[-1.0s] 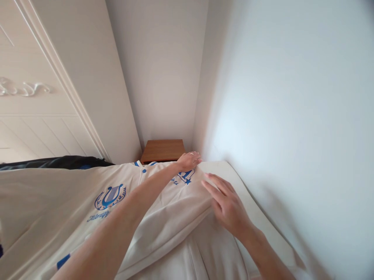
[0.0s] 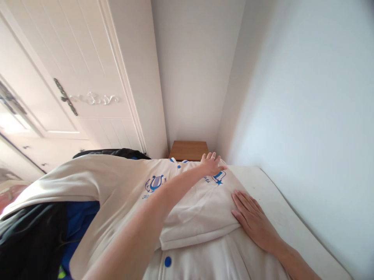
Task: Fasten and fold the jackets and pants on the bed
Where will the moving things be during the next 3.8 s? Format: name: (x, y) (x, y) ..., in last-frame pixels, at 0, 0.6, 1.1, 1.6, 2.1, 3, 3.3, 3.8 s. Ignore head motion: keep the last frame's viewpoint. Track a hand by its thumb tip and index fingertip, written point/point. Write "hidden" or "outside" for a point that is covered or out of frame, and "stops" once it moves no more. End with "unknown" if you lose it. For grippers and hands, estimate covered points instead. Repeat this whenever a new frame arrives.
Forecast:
cream varsity jacket with blue trim: (172, 218) (170, 224) (162, 232) (177, 223) (166, 233) (171, 230) (168, 230) (176, 220)
left hand: (225, 167)/(219, 157) (152, 234)/(153, 205) outside/(167, 268) unknown
right hand: (235, 212)/(231, 195) (229, 208)/(224, 194) (212, 194)/(209, 183) (226, 184)/(226, 175) (213, 179)/(213, 169) (200, 182)/(202, 175) stops

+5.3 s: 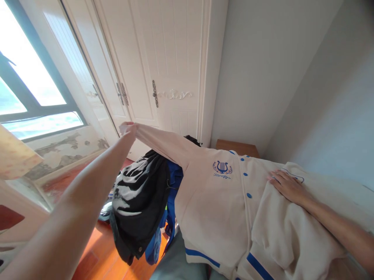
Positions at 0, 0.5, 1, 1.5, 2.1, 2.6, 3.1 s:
cream varsity jacket with blue trim: (243, 210) (246, 211) (240, 212) (242, 217) (243, 224) (243, 227) (245, 227)
left hand: (140, 124)/(137, 125) (154, 168)/(157, 164) (183, 239)/(177, 222) (183, 237)/(181, 223) (179, 253)/(188, 256) (173, 266)/outside outside
right hand: (271, 180)/(269, 174) (265, 175)/(262, 170) (196, 171)/(192, 159) (198, 174)/(194, 168) stops

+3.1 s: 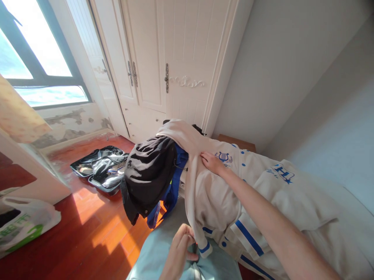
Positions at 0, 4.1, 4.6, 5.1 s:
cream varsity jacket with blue trim: (237, 204) (233, 195) (236, 194) (235, 190)
right hand: (202, 158)/(198, 156) (219, 148)/(219, 143) (212, 146)/(211, 142) (215, 144)/(213, 139)

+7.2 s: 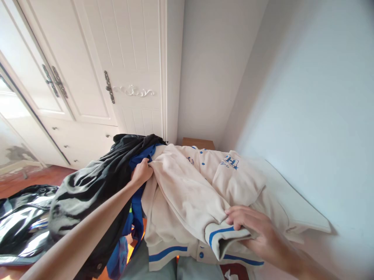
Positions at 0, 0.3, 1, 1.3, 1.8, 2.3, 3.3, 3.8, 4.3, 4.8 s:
cream varsity jacket with blue trim: (202, 198) (204, 198) (203, 195) (202, 189) (203, 189) (201, 186) (202, 188) (202, 185) (202, 186) (205, 189)
left hand: (148, 168)/(149, 160) (148, 168)/(148, 160) (148, 169)/(148, 163) (145, 170)/(145, 164) (145, 170)/(146, 165) (147, 165)/(147, 165) (142, 168)/(146, 170) (150, 166)/(147, 167) (144, 170)/(140, 167) (146, 170)/(141, 167)
right hand: (231, 235)/(235, 235) (238, 254)/(233, 255) (174, 144)/(170, 141) (173, 146)/(168, 147) (174, 146)/(170, 145) (155, 155)/(151, 150) (162, 153)/(161, 155) (169, 149)/(167, 148) (167, 145)/(167, 148) (188, 145)/(190, 148)

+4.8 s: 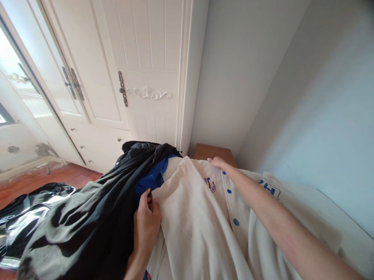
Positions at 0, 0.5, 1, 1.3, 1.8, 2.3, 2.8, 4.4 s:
cream varsity jacket with blue trim: (235, 232) (232, 226) (232, 235) (245, 256) (246, 257) (245, 259) (253, 276) (250, 275)
left hand: (156, 198)/(150, 189) (156, 199)/(150, 190) (159, 198)/(152, 188) (174, 216)/(160, 195) outside/(213, 243) outside outside outside
right hand: (207, 159)/(209, 162) (208, 157)/(210, 157) (212, 157)/(211, 156) (248, 196)/(242, 184) outside outside outside outside

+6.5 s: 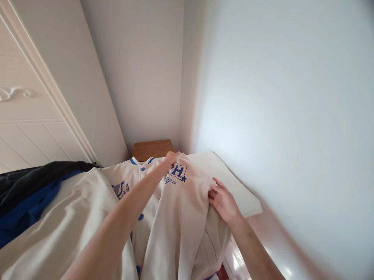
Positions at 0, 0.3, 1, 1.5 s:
cream varsity jacket with blue trim: (141, 229) (140, 234) (145, 244) (145, 247)
right hand: (211, 185)/(213, 178) (210, 184)/(213, 184) (209, 183)/(209, 186) (216, 174)/(212, 175)

